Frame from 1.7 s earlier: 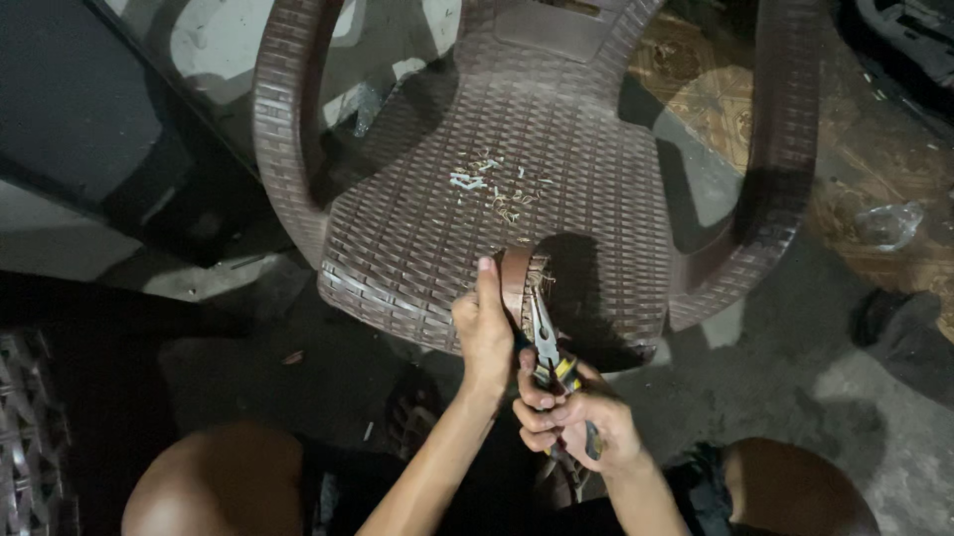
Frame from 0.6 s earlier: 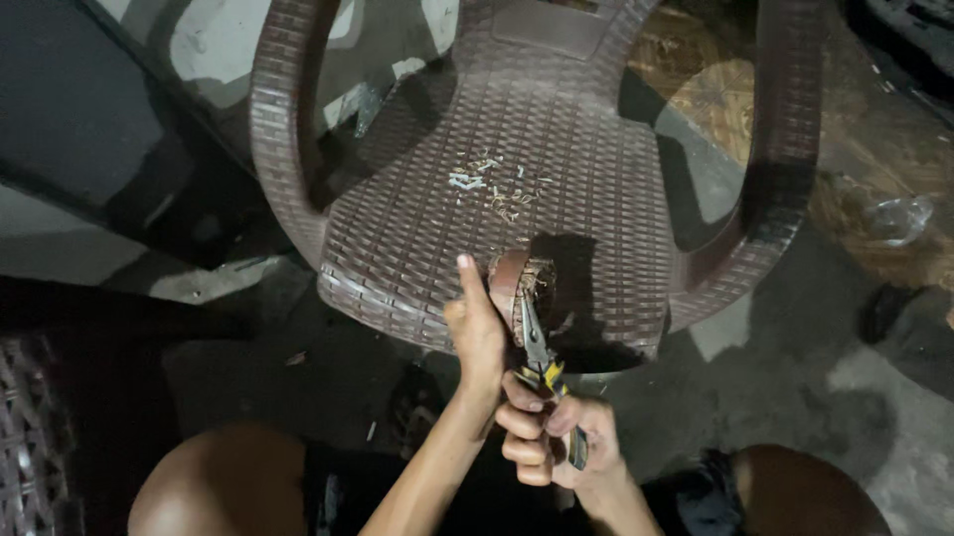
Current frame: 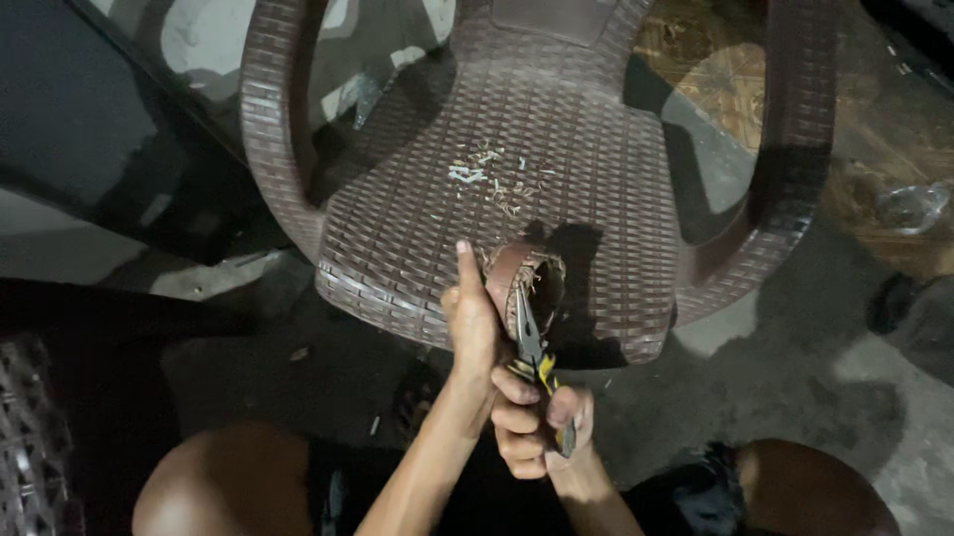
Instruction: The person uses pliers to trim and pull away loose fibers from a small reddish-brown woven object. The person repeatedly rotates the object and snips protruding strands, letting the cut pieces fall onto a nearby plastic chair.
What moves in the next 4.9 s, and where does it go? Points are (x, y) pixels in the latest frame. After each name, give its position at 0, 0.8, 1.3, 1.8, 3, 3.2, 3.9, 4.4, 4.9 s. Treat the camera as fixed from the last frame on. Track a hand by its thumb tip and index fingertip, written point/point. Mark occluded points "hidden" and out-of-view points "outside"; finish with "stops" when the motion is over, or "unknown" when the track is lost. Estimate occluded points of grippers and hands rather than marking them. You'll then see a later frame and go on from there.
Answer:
reddish-brown ring woven with copper-colored strands: (522, 287) (477, 264) (502, 260) (498, 262) (499, 273) (505, 273) (481, 264) (486, 261) (495, 266)
yellow and black needle-nose pliers: (538, 369) (549, 324) (565, 325) (553, 334) (548, 345) (568, 349) (610, 374) (570, 355) (579, 351)
left hand: (458, 247)/(480, 303) (505, 255)/(502, 252) (541, 273)/(543, 268) (493, 254)/(506, 305) (479, 250)/(495, 305) (493, 256)/(508, 310) (468, 251)/(491, 297) (489, 262)/(495, 299) (505, 265)/(510, 294)
right hand: (562, 419)/(533, 401) (539, 371)/(583, 309) (556, 337)/(579, 321) (542, 366)/(550, 324) (542, 396)/(527, 368) (566, 396)/(563, 329) (612, 418)/(583, 379) (565, 398)/(586, 334) (571, 384)/(610, 326)

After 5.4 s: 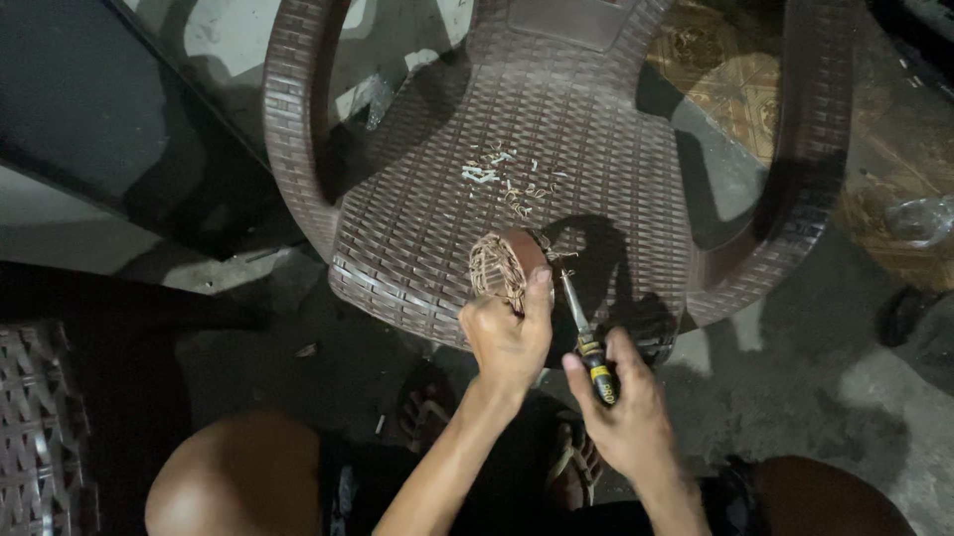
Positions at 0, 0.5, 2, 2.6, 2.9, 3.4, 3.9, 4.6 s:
reddish-brown ring woven with copper-colored strands: (508, 268) (508, 272) (518, 288) (478, 265) (503, 269) (516, 270) (527, 282) (537, 290)
yellow and black needle-nose pliers: (589, 345) (560, 361) (576, 386) (578, 374) (580, 361) (568, 361) (574, 378) (573, 378)
left hand: (545, 273)/(526, 314) (516, 261)/(515, 300) (499, 261)/(519, 318) (506, 281)/(504, 301) (534, 283)/(529, 295) (511, 260)/(526, 307) (506, 259)/(538, 305) (513, 251)/(546, 268)
right hand: (571, 364)/(600, 360) (553, 410)/(552, 388) (589, 429)/(534, 422) (553, 409)/(560, 375) (554, 392)/(586, 340) (546, 399)/(547, 373) (565, 438)/(552, 396) (591, 438)/(570, 403)

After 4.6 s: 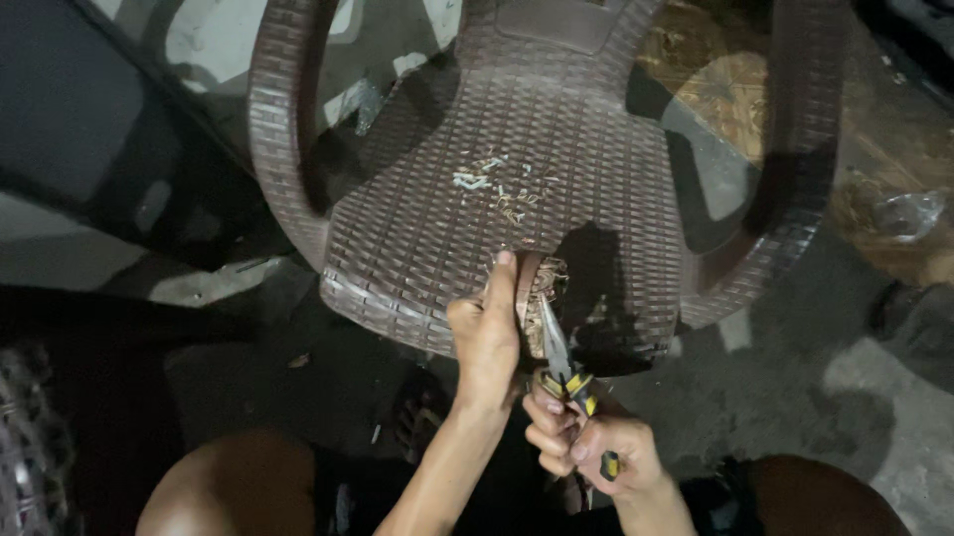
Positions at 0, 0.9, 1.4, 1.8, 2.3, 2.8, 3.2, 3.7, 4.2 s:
reddish-brown ring woven with copper-colored strands: (531, 296) (497, 288) (498, 283) (488, 277) (489, 278) (486, 278) (490, 279) (497, 279) (497, 275)
yellow and black needle-nose pliers: (568, 386) (571, 398) (571, 387) (563, 380) (568, 380) (570, 380) (568, 379) (565, 358) (558, 353)
left hand: (506, 258)/(539, 274) (479, 271)/(498, 329) (495, 276)/(496, 323) (496, 281)/(492, 318) (506, 286)/(511, 307) (521, 288)/(512, 296) (520, 287)/(511, 302) (530, 282)/(516, 299) (511, 267)/(507, 287)
right hand: (588, 446)/(566, 410) (567, 453)/(541, 398) (560, 435)/(548, 377) (547, 414)/(589, 350) (556, 425)/(542, 378) (556, 431)/(544, 387) (558, 428)/(542, 375) (545, 394)/(548, 379) (542, 396)/(544, 373)

